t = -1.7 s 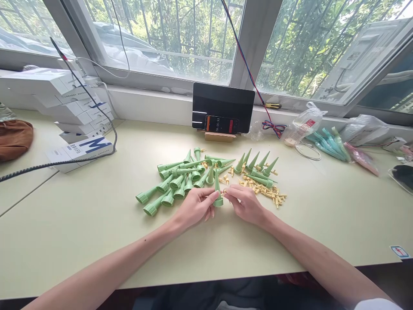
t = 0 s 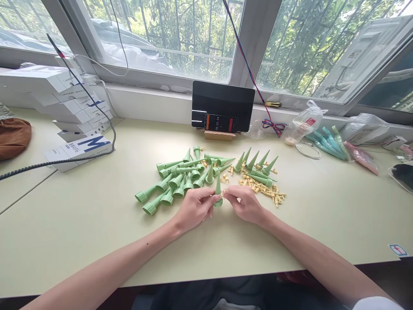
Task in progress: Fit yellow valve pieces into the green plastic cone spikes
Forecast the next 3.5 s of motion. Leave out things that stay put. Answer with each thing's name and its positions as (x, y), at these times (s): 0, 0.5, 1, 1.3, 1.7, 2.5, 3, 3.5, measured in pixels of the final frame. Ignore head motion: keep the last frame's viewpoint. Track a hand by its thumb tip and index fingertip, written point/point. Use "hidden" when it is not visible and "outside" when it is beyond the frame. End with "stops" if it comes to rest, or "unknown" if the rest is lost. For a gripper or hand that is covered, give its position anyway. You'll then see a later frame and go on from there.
green plastic cone spike: (218, 189) (220, 190) (218, 188) (220, 190) (218, 188) (218, 188) (216, 188) (212, 182)
small yellow valve piece: (222, 195) (224, 196) (221, 193) (224, 194) (222, 194) (222, 199) (221, 193) (217, 186)
left hand: (222, 196)/(220, 207) (220, 197)/(221, 206) (222, 195)/(219, 205) (219, 196)/(216, 209) (222, 196)/(222, 204) (224, 196)/(224, 203) (216, 194)/(216, 195) (212, 190)/(213, 187)
right hand: (225, 194)/(235, 205) (225, 192)/(236, 204) (226, 193)/(235, 204) (226, 192)/(238, 203) (226, 193)/(235, 205) (217, 204)/(227, 207) (221, 194)/(225, 198) (236, 175)/(234, 177)

